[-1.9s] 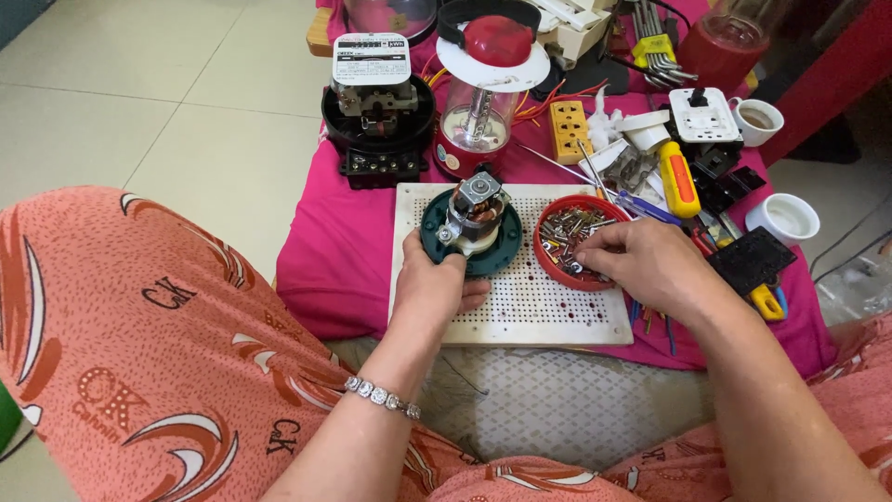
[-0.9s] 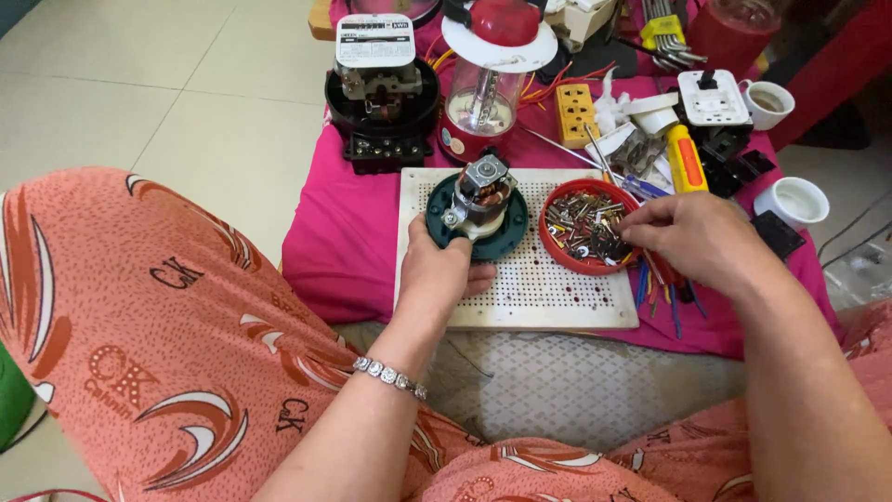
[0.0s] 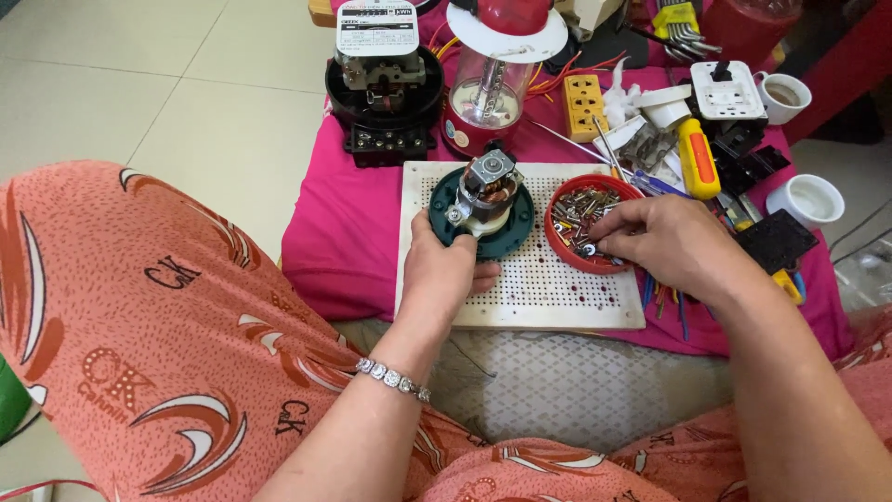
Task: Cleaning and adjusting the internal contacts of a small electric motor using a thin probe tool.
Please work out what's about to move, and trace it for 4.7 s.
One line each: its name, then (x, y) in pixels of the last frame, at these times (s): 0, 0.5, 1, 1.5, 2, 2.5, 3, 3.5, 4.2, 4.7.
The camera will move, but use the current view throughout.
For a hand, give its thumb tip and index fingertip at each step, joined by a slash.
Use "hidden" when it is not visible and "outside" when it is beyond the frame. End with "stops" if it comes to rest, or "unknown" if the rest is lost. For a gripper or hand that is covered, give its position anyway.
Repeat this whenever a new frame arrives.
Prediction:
small electric motor on green round base: (482, 204) (486, 207) (485, 219) (501, 236) stops
small metal screw: hidden hidden (595, 222) (553, 218) (548, 223) (547, 223) stops
left hand: (462, 245)/(439, 210) (462, 245)/(439, 208) (443, 242)/(435, 196) (458, 246)/(450, 215) stops
right hand: (610, 248)/(601, 241) (595, 252)/(599, 253) (608, 212)/(600, 219) (570, 217)/(558, 203) (559, 223)/(555, 209) (555, 228)/(552, 215) (561, 227)/(559, 217) (557, 231)/(554, 216) (561, 236)/(552, 221) (556, 239)/(557, 219)

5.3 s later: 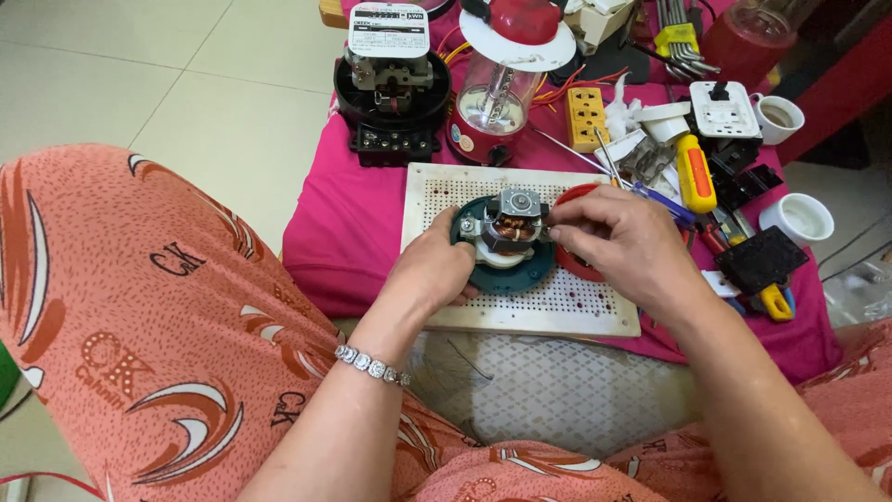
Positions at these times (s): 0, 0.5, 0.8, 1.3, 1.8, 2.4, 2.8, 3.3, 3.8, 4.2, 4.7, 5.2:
left hand: (464, 248)/(456, 217) (465, 247)/(455, 217) (464, 246)/(456, 215) (467, 249)/(456, 216) (467, 249)/(457, 216) (466, 249)/(457, 216) (468, 252)/(460, 219) (453, 220)/(460, 212) (469, 230)/(463, 226) (467, 231)/(465, 227) (463, 227)/(467, 224) (472, 230)/(461, 227)

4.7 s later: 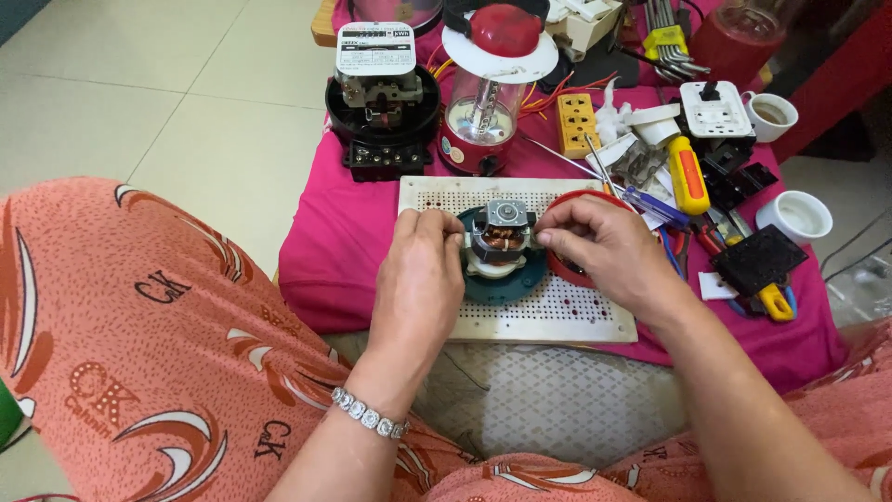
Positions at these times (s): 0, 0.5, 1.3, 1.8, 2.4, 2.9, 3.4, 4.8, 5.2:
left hand: (454, 241)/(459, 237) (463, 243)/(453, 240) (463, 239)/(459, 239) (444, 231)/(434, 218) (448, 231)/(447, 221) (449, 231)/(454, 223) stops

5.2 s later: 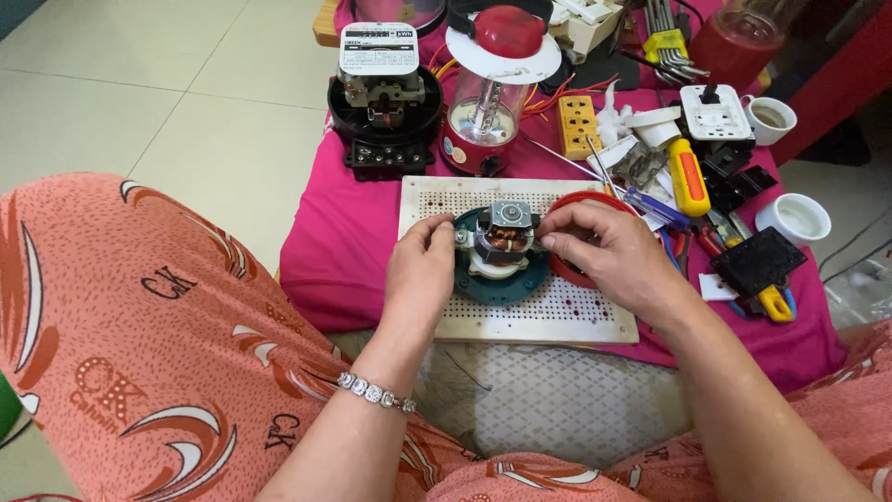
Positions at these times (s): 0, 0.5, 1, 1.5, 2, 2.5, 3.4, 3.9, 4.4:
small electric motor on green round base: (502, 248) (501, 248) (502, 247) (502, 249) (502, 249) (502, 248) (501, 247) (501, 229) (497, 232)
left hand: (450, 230)/(457, 221) (452, 230)/(459, 221) (452, 230)/(459, 220) (452, 232)/(459, 221) (451, 230)/(458, 222) (450, 230)/(457, 220) (528, 214)/(478, 208) (540, 254)/(457, 182) (540, 262)/(456, 173)
right hand: (550, 246)/(541, 237) (547, 245)/(544, 237) (549, 242)/(544, 233) (550, 244)/(543, 238) (548, 244)/(545, 236) (545, 242)/(547, 236) (544, 244)/(546, 237) (553, 234)/(545, 212) (545, 238)/(535, 214)

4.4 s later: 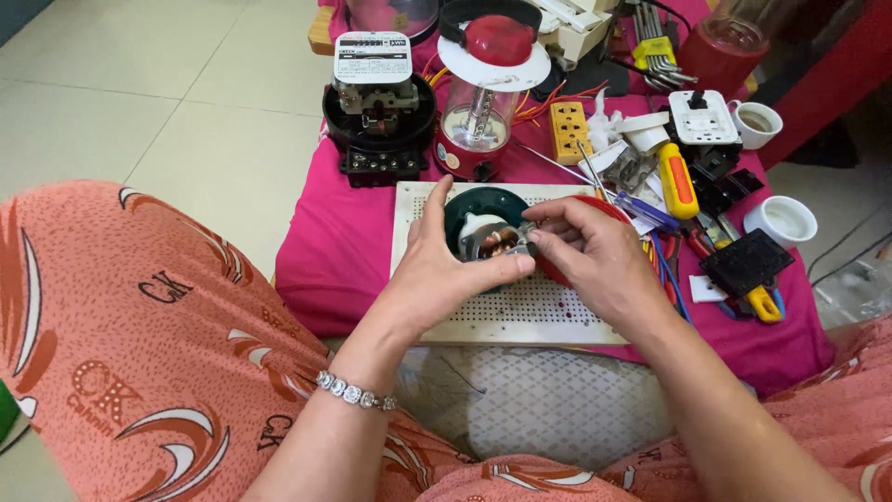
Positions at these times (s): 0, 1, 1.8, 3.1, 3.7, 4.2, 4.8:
small electric motor on green round base: (489, 234) (433, 195) (461, 199) stops
red round dish of screws: (583, 238) (587, 239) (560, 221) stops
long screwdriver with red handle: (599, 187) (599, 187) (619, 227) (589, 271) stops
left hand: (530, 263)/(448, 177) (474, 202)/(377, 171) (513, 232)/(420, 150) (497, 236)/(415, 147) stops
right hand: (536, 240)/(527, 217) (628, 267)/(652, 300) (629, 262)/(640, 248) (611, 311)/(599, 274) stops

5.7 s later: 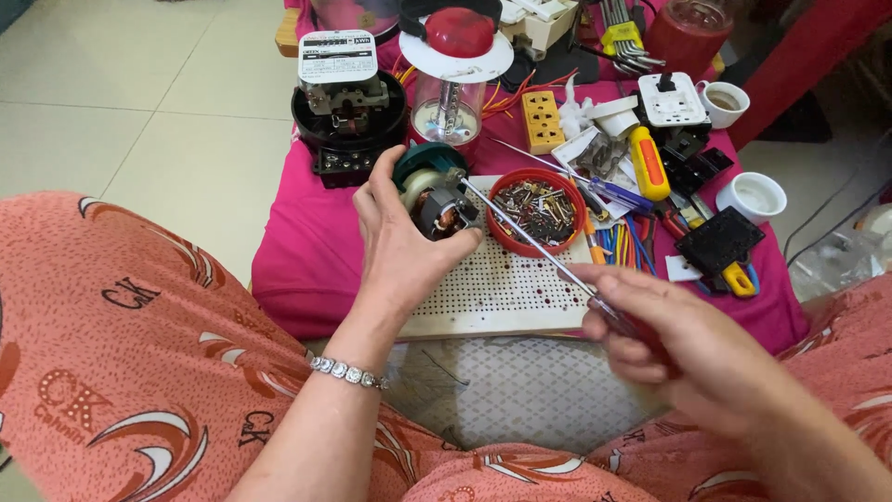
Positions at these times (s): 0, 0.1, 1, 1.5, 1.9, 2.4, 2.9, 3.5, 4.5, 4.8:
long screwdriver with red handle: (567, 272) (569, 278) (581, 271) (581, 274) (582, 277) (580, 285) (578, 296) (581, 295) (579, 280) (579, 292)
left hand: (472, 234)/(400, 148) (474, 238)/(400, 151) (475, 245)/(416, 149) stops
right hand: (609, 280)/(563, 267) (614, 282)/(597, 306) (625, 293)/(599, 279) (620, 302)/(595, 289) (604, 320)/(603, 300) (594, 327)/(587, 298) (601, 316)/(587, 313) (621, 299)/(577, 303) (601, 318)/(589, 285) (618, 304)/(574, 287)

